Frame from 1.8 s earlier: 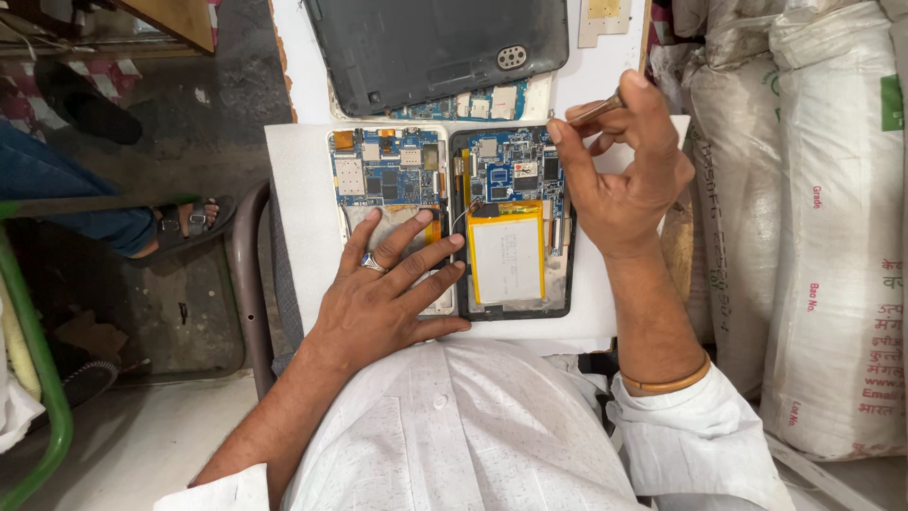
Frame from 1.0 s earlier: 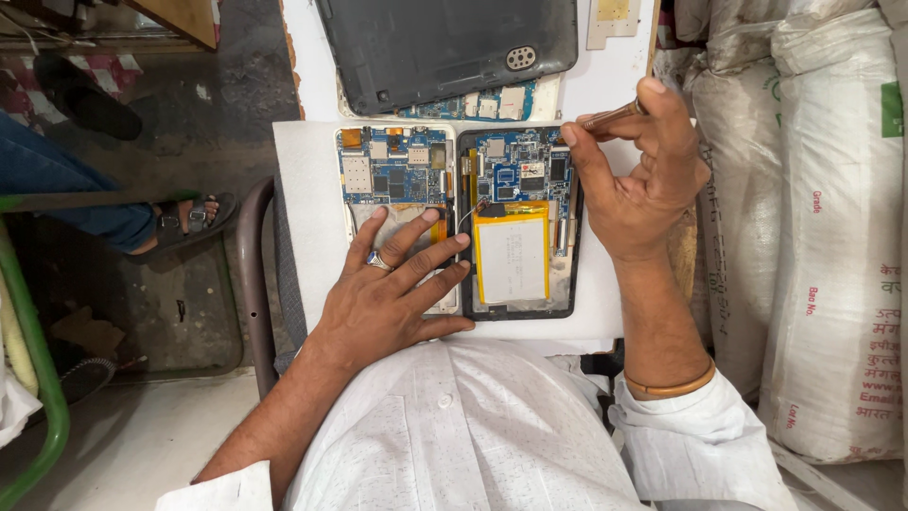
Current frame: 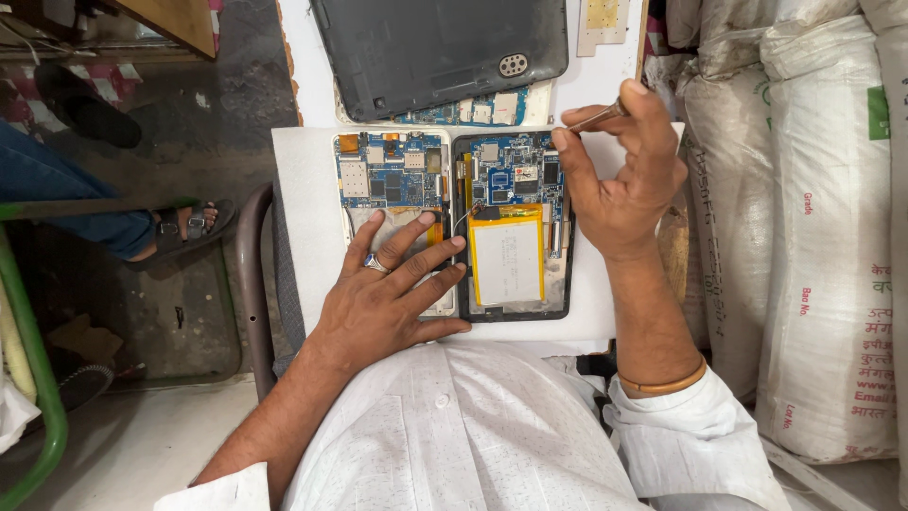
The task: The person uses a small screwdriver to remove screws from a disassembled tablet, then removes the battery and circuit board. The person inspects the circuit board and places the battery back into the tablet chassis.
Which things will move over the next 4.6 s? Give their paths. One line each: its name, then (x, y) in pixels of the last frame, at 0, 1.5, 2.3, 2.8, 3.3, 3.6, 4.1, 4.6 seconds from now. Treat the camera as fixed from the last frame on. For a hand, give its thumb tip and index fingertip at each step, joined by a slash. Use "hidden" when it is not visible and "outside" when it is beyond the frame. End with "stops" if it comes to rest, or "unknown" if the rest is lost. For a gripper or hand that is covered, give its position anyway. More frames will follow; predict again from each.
small copper screwdriver: (594, 119) (595, 116) (605, 117) (605, 117) (632, 107) (616, 110) (613, 106) (600, 117)
right hand: (564, 129)/(629, 85) (569, 128)/(633, 79) (572, 121)/(648, 67) (572, 123)/(652, 69) (592, 115)/(686, 63) (587, 123)/(669, 70) (585, 118)/(657, 71) (573, 128)/(636, 81)

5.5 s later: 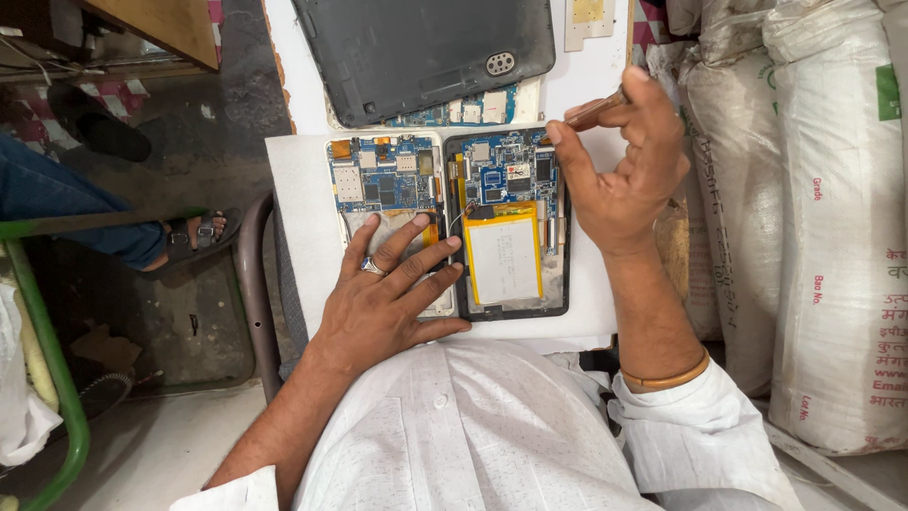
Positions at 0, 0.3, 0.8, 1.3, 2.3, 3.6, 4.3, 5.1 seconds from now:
small copper screwdriver: (593, 112) (585, 115) (589, 115) (640, 102) (540, 235) (539, 246) (541, 243) (539, 259)
left hand: (464, 337)/(453, 279) (463, 339)/(454, 281) (463, 338)/(454, 280) (466, 339)/(455, 282) (476, 303)/(477, 293) (456, 290)/(478, 294) (459, 287)/(474, 275) (440, 263)/(460, 280)
right hand: (557, 127)/(632, 77) (559, 132)/(620, 74) (567, 131)/(630, 76) (604, 115)/(706, 46) (522, 254)/(583, 179) (514, 263)/(584, 201) (518, 260)/(585, 200) (513, 264)/(594, 230)

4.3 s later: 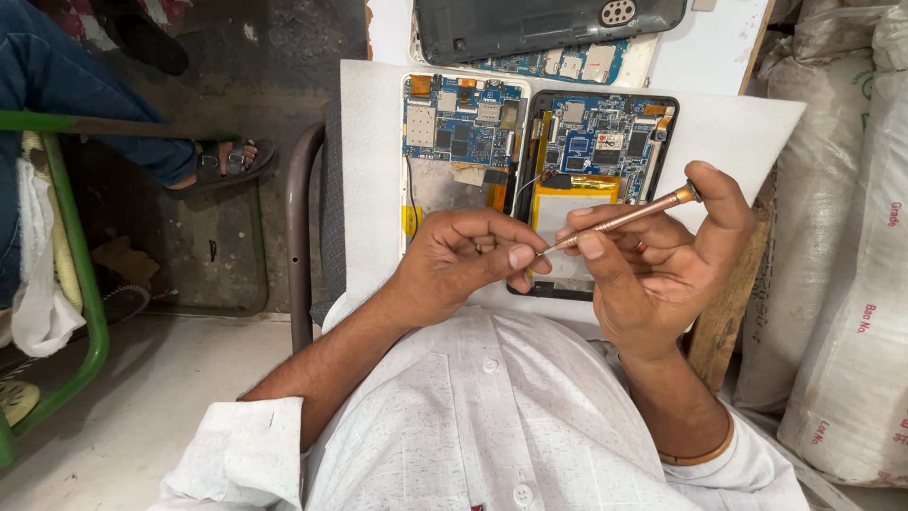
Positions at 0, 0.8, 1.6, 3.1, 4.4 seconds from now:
small copper screwdriver: (624, 220) (625, 236) (599, 236) (637, 224) (746, 91)
left hand: (522, 254)/(538, 245) (506, 226)/(522, 248) (501, 219)/(521, 249) (496, 208)/(532, 234) (538, 265)/(541, 245)
right hand: (594, 236)/(686, 180) (590, 238)/(703, 212) (566, 236)/(668, 211) (599, 219)/(717, 203) (704, 102)/(821, 58)

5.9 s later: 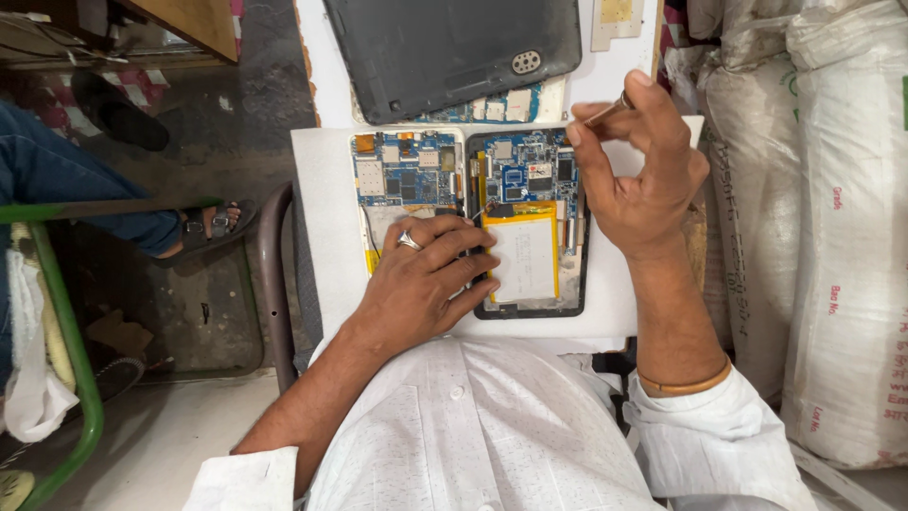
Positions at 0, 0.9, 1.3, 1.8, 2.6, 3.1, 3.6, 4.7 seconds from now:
small copper screwdriver: (603, 114) (604, 105) (597, 113) (605, 110) (606, 108) (594, 111) (550, 124) (574, 146)
left hand: (492, 287)/(489, 268) (490, 288)/(488, 266) (493, 287)/(489, 268) (491, 286)/(487, 267) (491, 286)/(490, 268) (486, 288)/(486, 269) (542, 466)/(565, 427) (485, 317)/(498, 267)
right hand: (575, 119)/(636, 73) (576, 115)/(636, 67) (574, 122)/(630, 79) (578, 122)/(638, 85) (573, 122)/(644, 76) (566, 127)/(631, 95) (524, 132)/(571, 104) (555, 156)/(600, 126)

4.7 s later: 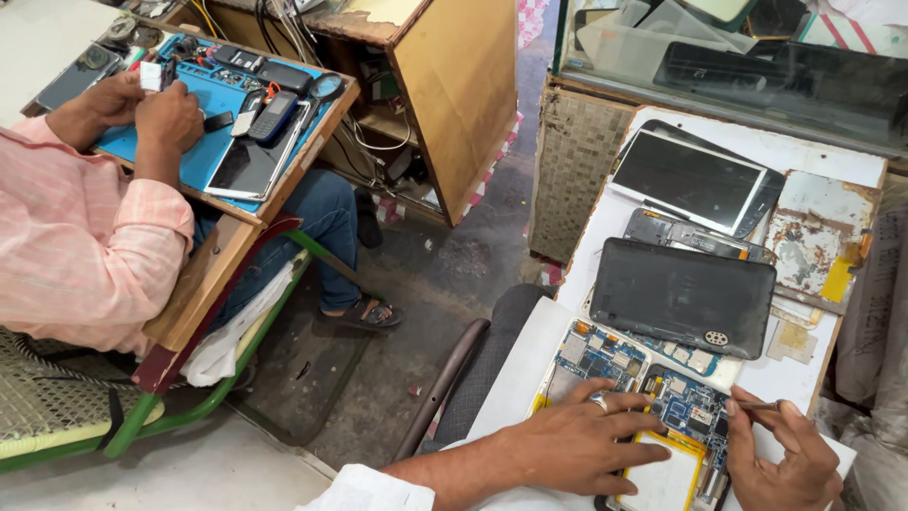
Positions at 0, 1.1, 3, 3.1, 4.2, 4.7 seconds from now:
small copper screwdriver: (758, 406) (762, 393) (798, 405) (800, 403) (791, 399) (787, 402)
black tablet back cover: (682, 297) (682, 297) (708, 177) (715, 178) hidden (727, 190)
left hand: (632, 497)/(662, 461) (622, 484)/(637, 440) (644, 113)/(631, 121) (659, 123)/(632, 116) unknown
right hand: (732, 405)/(790, 402) (731, 395)/(774, 398) (756, 399)/(844, 399) (756, 398)/(843, 398) (750, 396)/(835, 390) (747, 398)/(833, 393)

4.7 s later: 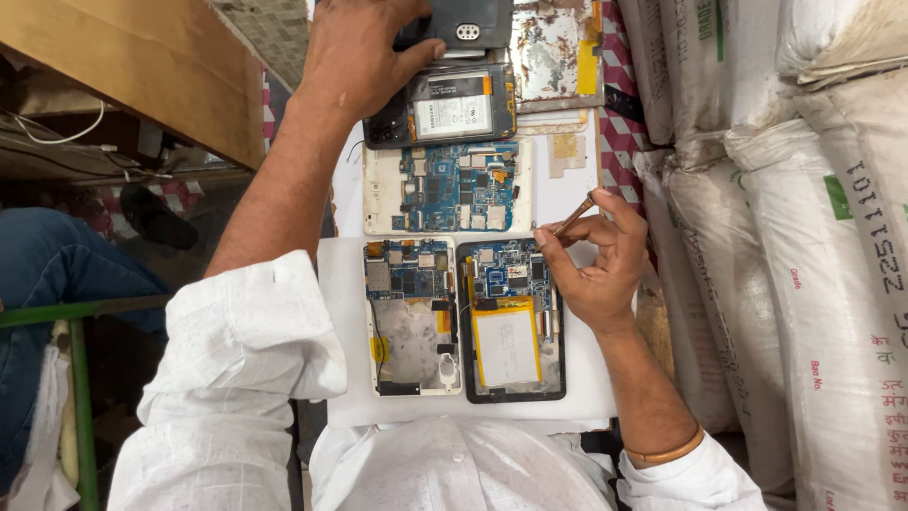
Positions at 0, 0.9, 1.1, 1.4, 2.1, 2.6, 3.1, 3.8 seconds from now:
small copper screwdriver: (570, 220) (574, 208) (641, 167) (654, 67) (594, 63) (632, 45) (680, 163) (609, 139)
black tablet back cover: (443, 17) (410, 24) (410, 24) (410, 24) (410, 24) (410, 24) hidden hidden
left hand: (439, 51)/(424, 13) (450, 301)/(434, 261) (381, 280)/(333, 229) (372, 281)/(306, 224) (372, 278)/(310, 225) (366, 270)/(321, 220) (324, 234)/(337, 216) (328, 241)/(343, 229)
right hand: (544, 233)/(596, 192) (553, 222)/(609, 174) (616, 173)/(626, 154) (632, 86)/(608, 83) (579, 84)/(570, 71) (611, 65)/(591, 64) (663, 180)/(653, 169) (583, 147)/(584, 156)

